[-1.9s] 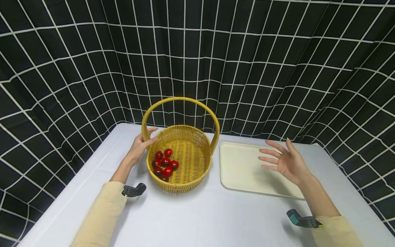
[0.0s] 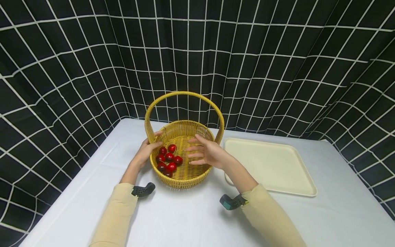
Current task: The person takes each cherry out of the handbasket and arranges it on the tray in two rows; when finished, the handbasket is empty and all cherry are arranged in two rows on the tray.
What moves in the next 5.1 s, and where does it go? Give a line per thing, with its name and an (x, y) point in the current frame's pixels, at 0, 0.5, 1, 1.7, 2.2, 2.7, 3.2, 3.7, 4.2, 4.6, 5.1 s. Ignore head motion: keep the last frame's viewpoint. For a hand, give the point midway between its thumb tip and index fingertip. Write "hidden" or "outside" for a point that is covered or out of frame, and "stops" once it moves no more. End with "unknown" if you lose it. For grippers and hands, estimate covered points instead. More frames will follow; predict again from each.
red cherry: (178, 161) (178, 161) (178, 161) (178, 161) (176, 161) (177, 160) (178, 149) (187, 146) (195, 150) (205, 156) (222, 160)
right hand: (195, 139) (190, 141) (188, 148) (181, 153) (177, 158) (180, 152) (182, 147) (190, 144) (199, 148) (208, 155) (226, 159)

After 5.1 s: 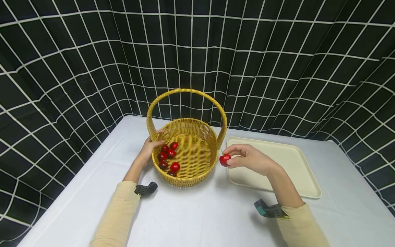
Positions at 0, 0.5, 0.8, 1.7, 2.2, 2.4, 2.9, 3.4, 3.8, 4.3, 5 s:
red cherry: (225, 160) (242, 147) stops
right hand: (229, 159) (246, 147) (248, 147) (244, 147) (244, 147) (245, 147) (247, 145) (253, 143) (256, 141) (250, 141) (233, 144)

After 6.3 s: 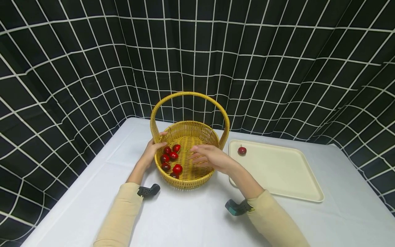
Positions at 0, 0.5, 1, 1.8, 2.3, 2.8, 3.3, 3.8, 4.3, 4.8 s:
right hand: (195, 151) (187, 154) (181, 153) (180, 156) (178, 160) (176, 166) (177, 168) (177, 170) (176, 175) (177, 170)

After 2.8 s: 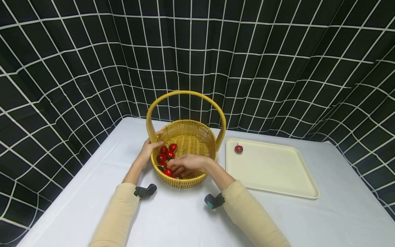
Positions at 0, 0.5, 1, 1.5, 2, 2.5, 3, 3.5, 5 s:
red cherry: (169, 173) (168, 173) (168, 173) (170, 173) (172, 170) (172, 167) (172, 163) (174, 154) (209, 148)
right hand: (172, 165) (173, 167) (173, 169) (173, 175) (173, 170) (174, 166) (174, 162) (178, 153) (212, 147)

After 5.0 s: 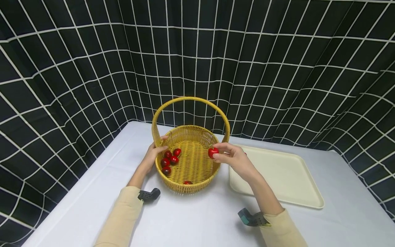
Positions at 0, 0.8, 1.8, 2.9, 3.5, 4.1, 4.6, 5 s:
red cherry: (214, 153) (237, 143) (255, 145) (256, 157) stops
right hand: (216, 152) (240, 141) (259, 143) (262, 156) (260, 156) (262, 155) (263, 155) (265, 155)

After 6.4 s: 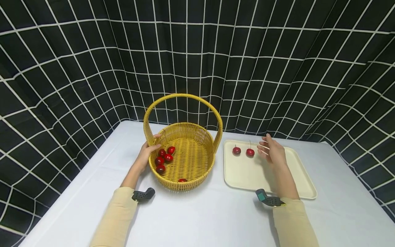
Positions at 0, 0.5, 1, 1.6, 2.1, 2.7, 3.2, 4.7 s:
red cherry: (182, 180) (182, 180) (182, 180) (182, 180) (182, 180) (182, 180) (182, 180) (178, 167)
right hand: (269, 136) (269, 127) (259, 125) (236, 130) (213, 141) (189, 150) (181, 161) (178, 165)

